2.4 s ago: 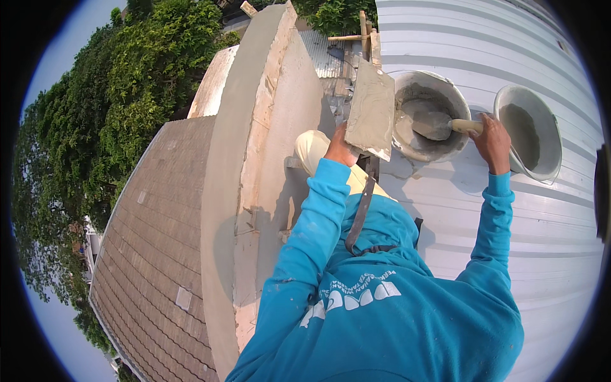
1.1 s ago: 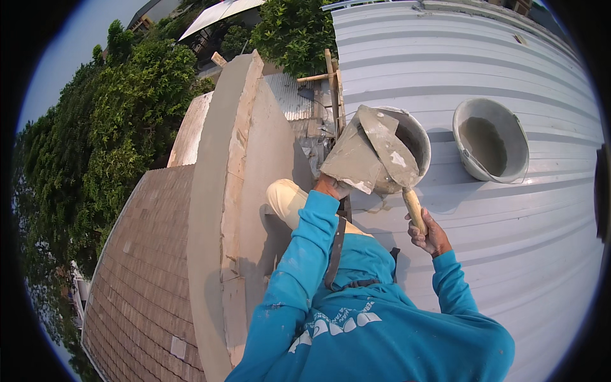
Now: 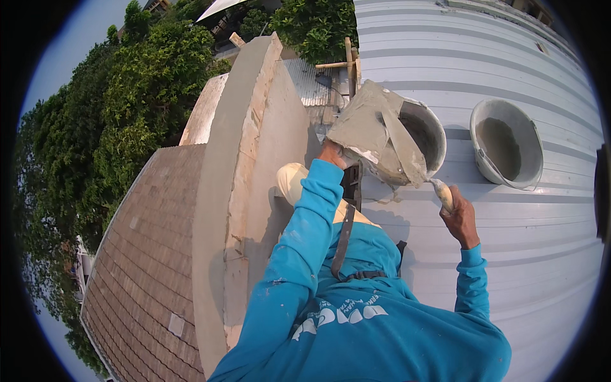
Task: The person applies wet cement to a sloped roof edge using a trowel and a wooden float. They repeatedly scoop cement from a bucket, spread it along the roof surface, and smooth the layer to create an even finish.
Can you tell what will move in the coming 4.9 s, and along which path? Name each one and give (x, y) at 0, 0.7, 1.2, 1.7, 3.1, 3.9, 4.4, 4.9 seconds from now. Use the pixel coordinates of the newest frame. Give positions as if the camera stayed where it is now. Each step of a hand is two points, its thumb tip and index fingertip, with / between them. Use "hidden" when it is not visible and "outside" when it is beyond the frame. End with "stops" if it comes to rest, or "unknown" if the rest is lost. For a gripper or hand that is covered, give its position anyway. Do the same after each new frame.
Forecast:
rectangular plastering float with wooden handle: (364, 124) (373, 140) (374, 143) (360, 168) (351, 142) (368, 157) (347, 173) (330, 175)
steel trowel with wooden handle: (418, 164) (423, 149) (388, 180) (415, 146) (427, 137) (435, 141) (419, 146) (419, 147)
left hand: (339, 121)/(354, 118) (355, 135)/(365, 136) (363, 148)/(371, 142) (342, 172)/(348, 162) (345, 163)/(346, 147) (360, 174)/(366, 161) (347, 200)/(348, 179) (334, 203)/(328, 185)
right hand: (445, 208)/(448, 196) (429, 196)/(438, 177) (411, 214)/(412, 193) (426, 183)/(433, 165) (438, 182)/(442, 159) (454, 183)/(456, 160) (443, 139)/(443, 126) (432, 122)/(433, 106)

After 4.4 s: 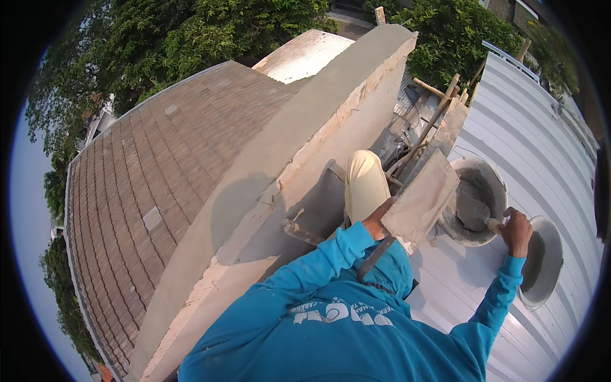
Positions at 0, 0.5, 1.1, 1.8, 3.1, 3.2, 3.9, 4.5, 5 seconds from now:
rectangular plastering float with wooden handle: (421, 198) (403, 188) (395, 197) (438, 157) (368, 55) (355, 59) (301, 122) (275, 164) (314, 94)
left hand: (408, 219)/(417, 203) (390, 212)/(395, 194) (373, 219)/(392, 206) (240, 241)/(243, 237) (243, 251)/(240, 244) (243, 253)/(240, 245) (239, 251)/(238, 243) (243, 249)/(239, 241) (247, 249)/(243, 240)
right hand: (500, 225)/(507, 215) (506, 208)/(515, 197) (415, 195)/(407, 182) (441, 161)/(432, 153) (366, 52)/(375, 45) (353, 59)/(361, 51) (303, 127)/(301, 111) (275, 177)/(269, 158) (313, 95)/(317, 83)

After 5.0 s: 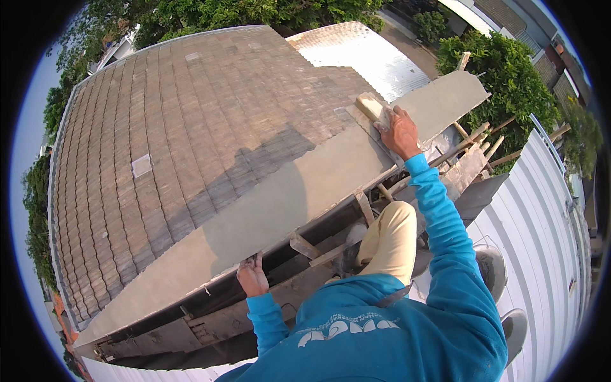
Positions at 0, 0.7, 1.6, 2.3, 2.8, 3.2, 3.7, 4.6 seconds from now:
rectangular plastering float with wooden handle: (378, 122) (358, 141) (299, 219) (266, 242) (485, 203) (501, 225) (468, 102) (422, 105)
left hand: (250, 262)/(248, 249) (250, 261)/(248, 250) (244, 260)/(242, 249) (244, 259)/(242, 247) (239, 262)/(239, 252) (228, 268)/(228, 257) (228, 271)/(233, 262) (237, 265)/(235, 252)
right hand: (377, 123)/(386, 110) (357, 148)/(366, 131) (293, 226)/(289, 204) (263, 247)/(259, 225) (499, 202)/(492, 192) (511, 230)/(502, 223) (467, 99)/(475, 104) (423, 104)/(430, 93)

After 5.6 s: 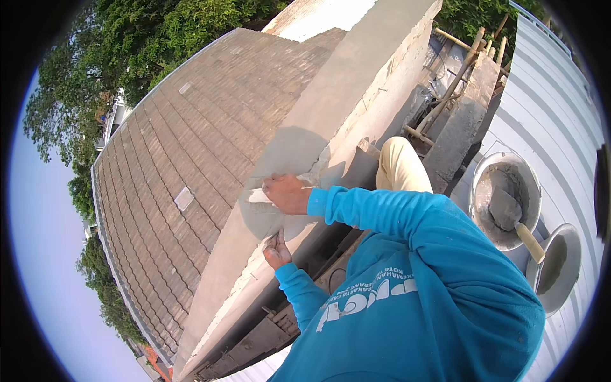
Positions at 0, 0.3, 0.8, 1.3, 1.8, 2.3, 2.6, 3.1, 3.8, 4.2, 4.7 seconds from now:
rectangular plastering float with wooden handle: (280, 196) (263, 226) (346, 170) (273, 231) (214, 283) (218, 267) (231, 255) (230, 278) (216, 295) (220, 289) (219, 290)
left hand: (271, 240)/(270, 230) (273, 236)/(277, 227) (330, 207)/(345, 195) (282, 248)/(282, 237) (217, 284)/(215, 293) (225, 269)/(217, 275) (233, 261)/(220, 266) (230, 284)/(218, 288) (219, 293)/(211, 299) (224, 287)/(215, 291) (223, 290)/(215, 294)
right hand: (277, 199)/(273, 191) (260, 228)/(262, 210) (359, 162)/(342, 166) (359, 176)/(344, 175) (405, 153)/(393, 146) (397, 159)/(390, 149) (404, 155)/(400, 147) (397, 156)/(393, 148) (407, 155)/(404, 144) (400, 156)/(396, 146) (413, 151)/(409, 141)

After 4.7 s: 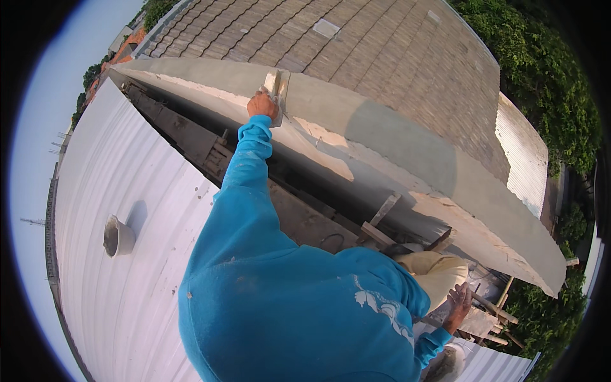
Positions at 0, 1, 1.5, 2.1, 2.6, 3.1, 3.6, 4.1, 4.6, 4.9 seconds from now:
rectangular plastering float with wooden handle: (277, 96) (318, 118) (352, 124) (363, 155) (366, 145) (337, 121) (384, 137) (373, 131) (485, 204) (510, 235)
left hand: (279, 102)/(268, 92) (313, 121)/(302, 105) (343, 129)/(335, 108) (351, 153)/(348, 128) (355, 146)/(353, 122) (331, 127)/(325, 106) (387, 145)/(382, 121) (376, 141)/(370, 120) (482, 215)/(484, 194) (501, 238)/(510, 220)
right hand: (464, 289)/(465, 282) (466, 281)/(467, 274) (469, 290)/(472, 282) (466, 290)/(467, 283) (467, 284)/(469, 276) (460, 294)/(462, 287) (471, 294)/(472, 288) (466, 307)/(466, 302) (411, 326)/(420, 326) (402, 331)/(414, 333)

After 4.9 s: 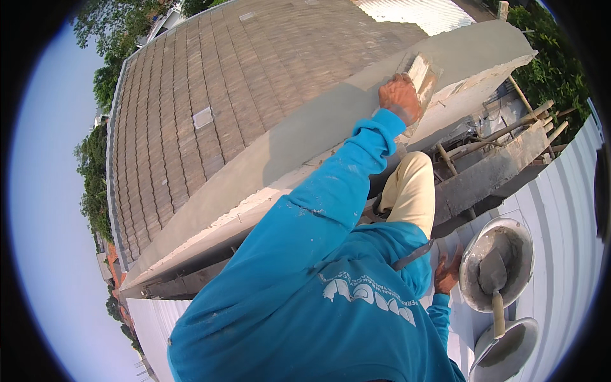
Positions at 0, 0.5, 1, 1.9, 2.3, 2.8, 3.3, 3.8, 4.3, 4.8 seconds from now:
rectangular plastering float with wooden handle: (414, 91) (325, 130) (409, 82) (365, 123) (328, 110) (329, 136) (315, 172) (360, 181) (434, 182) (439, 180)
left hand: (410, 104)/(398, 84) (326, 137)/(317, 116) (412, 86)/(406, 62) (362, 130)/(351, 107) (331, 120)/(315, 103) (329, 143)/(331, 135) (321, 191)/(315, 170) (330, 185)/(348, 174) (325, 156)/(299, 129) (324, 156)/(306, 128)
right hand: (446, 255)/(459, 245) (436, 259)/(454, 247) (440, 256)/(456, 246) (441, 252)/(456, 244) (438, 249)/(454, 243) (440, 254)/(447, 243) (414, 209)/(414, 195) (381, 205)/(362, 195) (437, 199)/(428, 187) (441, 201)/(434, 191)

